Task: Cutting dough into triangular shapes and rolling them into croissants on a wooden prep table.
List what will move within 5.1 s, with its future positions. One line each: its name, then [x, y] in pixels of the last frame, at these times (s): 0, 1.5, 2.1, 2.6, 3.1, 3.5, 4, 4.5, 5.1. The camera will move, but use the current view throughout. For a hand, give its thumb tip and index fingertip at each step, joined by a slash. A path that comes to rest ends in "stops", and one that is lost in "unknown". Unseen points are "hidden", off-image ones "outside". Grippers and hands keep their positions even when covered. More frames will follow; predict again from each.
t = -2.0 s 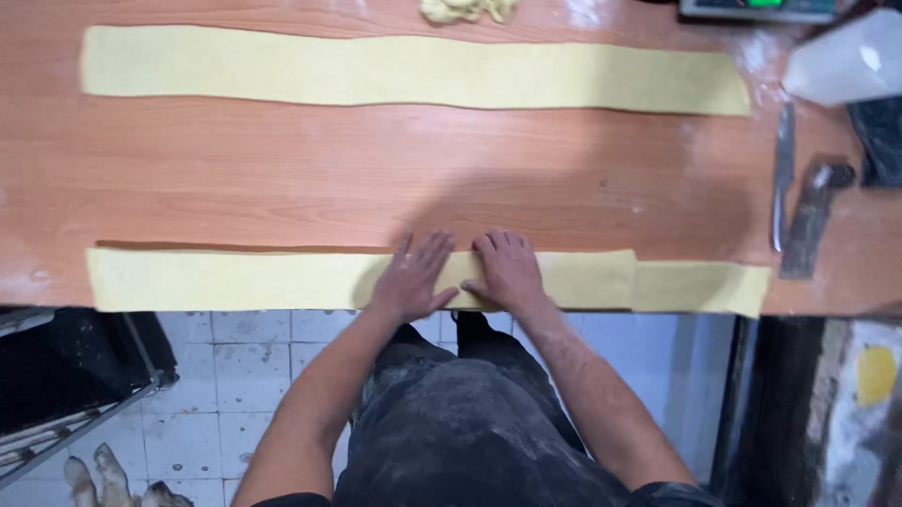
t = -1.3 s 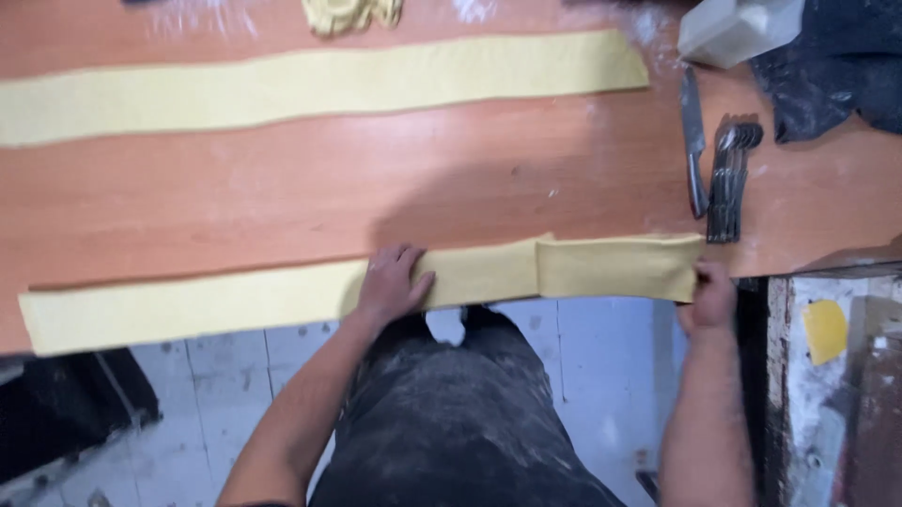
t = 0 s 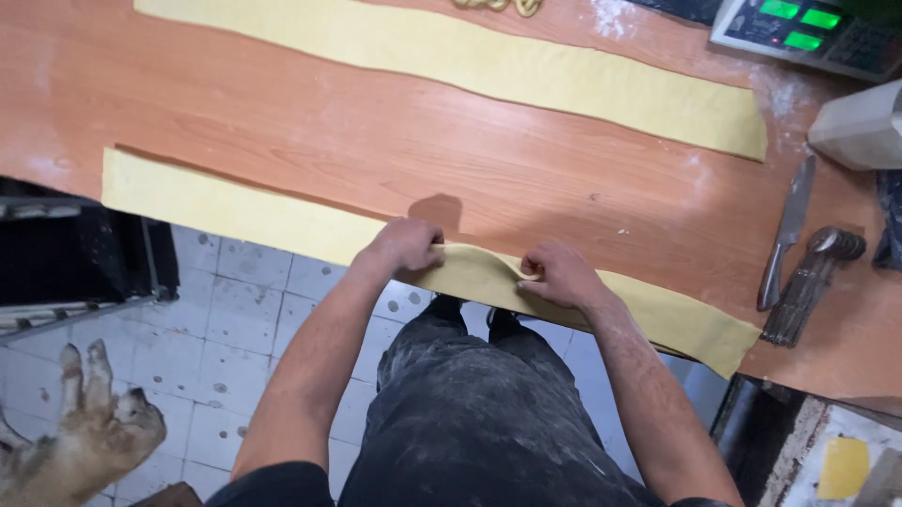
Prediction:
long yellow dough strip: [423, 261] [391, 263] [367, 261] [388, 261] [382, 274] [385, 274] [330, 240] stops
left hand: [440, 260]/[436, 246] [577, 326]/[574, 272] [592, 339]/[598, 287] [612, 357]/[627, 305] [621, 360]/[628, 306] [583, 326]/[570, 274] [503, 276]/[477, 230] [349, 229]/[318, 185] [172, 73]/[126, 63]
right hand: [522, 287]/[537, 273] [613, 330]/[622, 306] [661, 348]/[669, 326] [673, 350]/[695, 336] [680, 334]/[690, 327] [636, 316]/[640, 303] [533, 296]/[546, 252] [502, 287]/[526, 249] [680, 170]/[725, 170]

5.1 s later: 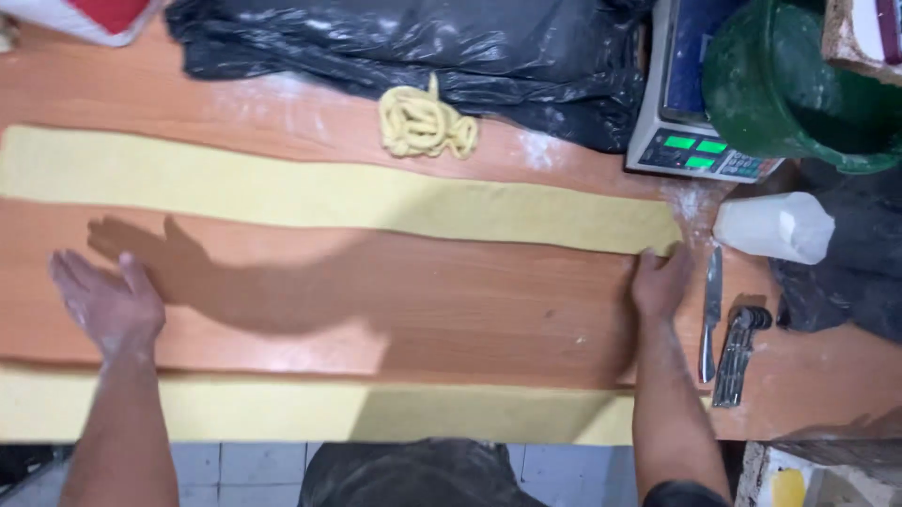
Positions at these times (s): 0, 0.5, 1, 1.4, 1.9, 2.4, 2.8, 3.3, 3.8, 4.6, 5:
long yellow dough strip: [345, 196] [328, 174] [295, 176] [343, 172] [375, 188] [349, 296] [361, 367] [353, 375] [355, 380] [350, 361] [308, 397]
left hand: [134, 262]/[62, 260] [167, 182]/[125, 151] [9, 122]/outside [204, 169]/[202, 167] [263, 169]/[253, 156] [115, 321]/[140, 272] [191, 392]/[191, 360] [190, 408]/[176, 385] [233, 426]/[233, 406] [224, 465]/[256, 430] [147, 455]/[167, 428]
right hand: [648, 248]/[679, 241] [502, 181]/[519, 178] [484, 191]/[510, 172] [482, 183]/[501, 187] [463, 188]/[474, 177] [507, 321]/[498, 296] [490, 380]/[492, 368] [328, 425]/[350, 407] [249, 458]/[288, 436] [259, 450]/[270, 439] outside/[211, 491]

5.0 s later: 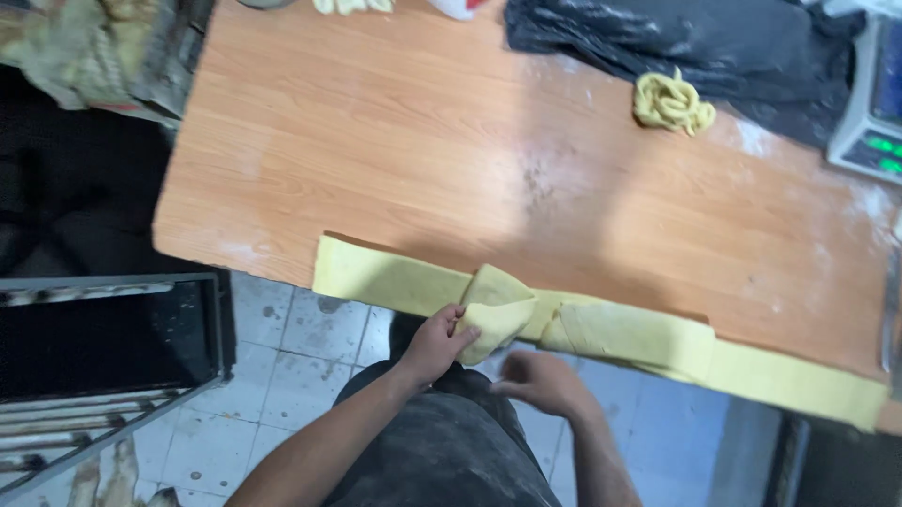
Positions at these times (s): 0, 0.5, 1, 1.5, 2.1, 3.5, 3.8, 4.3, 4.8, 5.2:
long yellow dough strip: [571, 323] [536, 319] [513, 298] [525, 307] [525, 305] [605, 315] [603, 319] [597, 320] [586, 305] [588, 317]
left hand: [476, 328]/[476, 316] [344, 266]/[321, 254] [327, 260]/[316, 257] [334, 242]/[323, 241] [331, 269]/[314, 250] [495, 286]/[490, 255] [511, 304]/[505, 260] [527, 308]/[521, 270] [391, 262]/[374, 229] [416, 280]/[402, 239]
right hand: [487, 387]/[497, 374] [420, 289]/[427, 258] [407, 300]/[418, 284] [420, 293]/[422, 270] [403, 284]/[421, 277] [528, 310]/[547, 297] [541, 303]/[561, 295] [532, 309]/[544, 297] [491, 298]/[501, 278] [512, 316]/[523, 304]

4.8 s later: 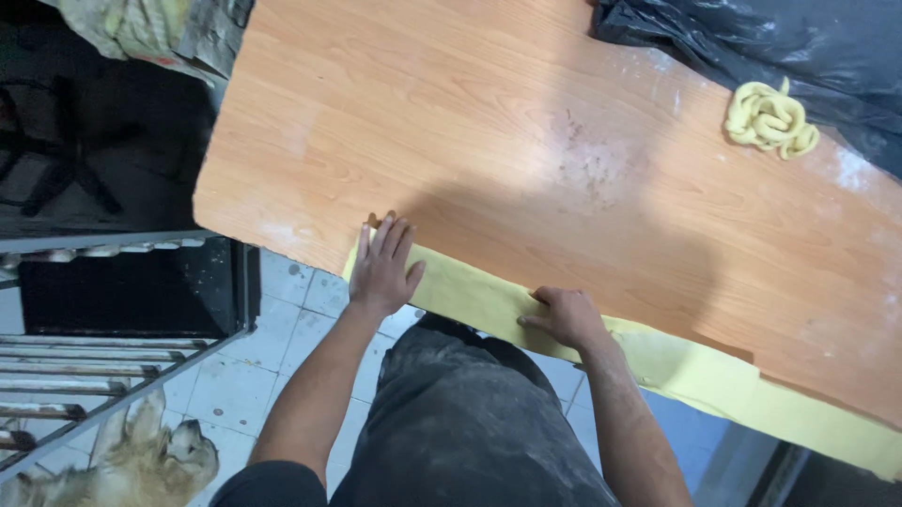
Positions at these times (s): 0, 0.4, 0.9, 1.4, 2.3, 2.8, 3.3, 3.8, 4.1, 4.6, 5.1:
long yellow dough strip: [623, 349] [622, 360] [620, 366] [591, 367] [634, 384] [655, 406] [635, 389] [608, 373] [600, 371] [590, 370] [589, 367]
left hand: [422, 266]/[410, 229] [446, 287]/[437, 241] [451, 310]/[447, 259] [560, 376]/[571, 326] [603, 364]/[602, 332] [603, 367]/[601, 343] [603, 359]/[596, 336] [600, 365]/[599, 336] [600, 370]/[597, 334] [630, 392]/[630, 341] [674, 412]/[674, 363]
right hand: [521, 321]/[535, 299] [540, 342]/[553, 328] [534, 343]/[545, 318] [597, 349]/[615, 343] [843, 500]/[839, 483] [666, 412]/[681, 385] [678, 413]/[681, 404] [667, 409]/[664, 392] [668, 428]/[663, 403] [683, 438]/[679, 401] [697, 422]/[704, 398]

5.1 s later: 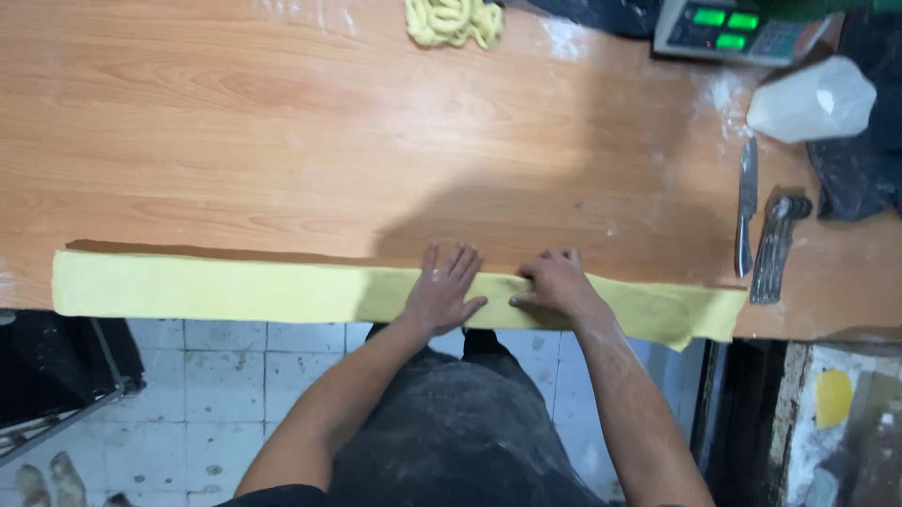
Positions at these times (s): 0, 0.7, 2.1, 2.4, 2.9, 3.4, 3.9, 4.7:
long yellow dough strip: [395, 294] [356, 297] [388, 296] [387, 296] [380, 298] [344, 295] [363, 296] [367, 306]
left hand: [487, 304]/[480, 259] [511, 301]/[498, 265] [515, 298]/[505, 276] [524, 304]/[508, 272] [537, 321]/[520, 265] [541, 320]/[540, 271] [590, 322]/[588, 273] [622, 325]/[617, 280]
right hand: [513, 305]/[523, 279] [626, 329]/[656, 317] [566, 317]/[579, 303] [576, 294]/[579, 283] [573, 279]/[582, 280] [602, 280]/[611, 277] [631, 298]/[644, 297] [634, 324]/[649, 306]

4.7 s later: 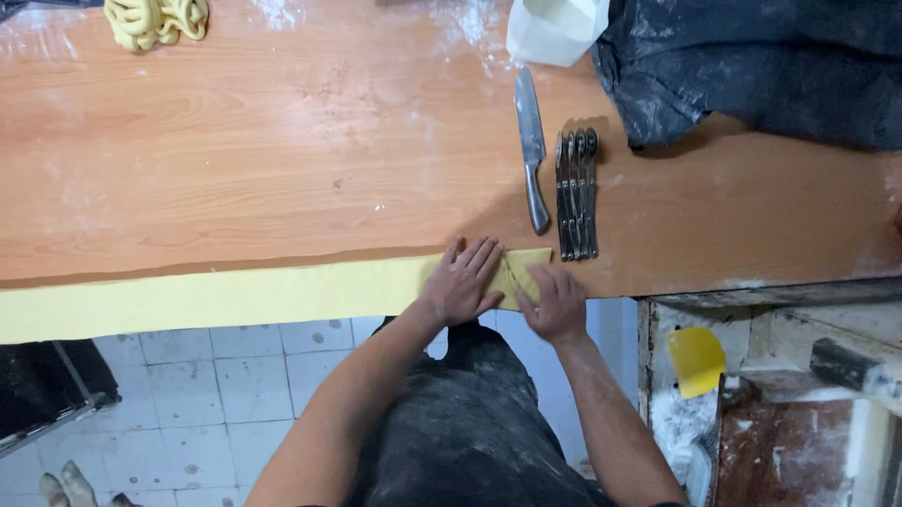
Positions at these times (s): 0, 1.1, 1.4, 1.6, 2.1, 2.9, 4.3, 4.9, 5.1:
long yellow dough strip: [233, 297] [255, 300] stops
steel kitchen knife: [531, 149] [535, 120] [443, 200] [334, 308] [88, 408] outside outside outside outside
left hand: [503, 291]/[498, 242] [505, 289]/[502, 233] [340, 295]/[298, 268] [282, 363]/[239, 343] [91, 399]/[47, 379] outside outside outside outside
right hand: [517, 289]/[529, 267] [533, 158]/[547, 143] [479, 219]/[479, 220] [394, 275]/[402, 299] [225, 351]/[245, 367] outside/[29, 319] outside outside/[4, 339] outside

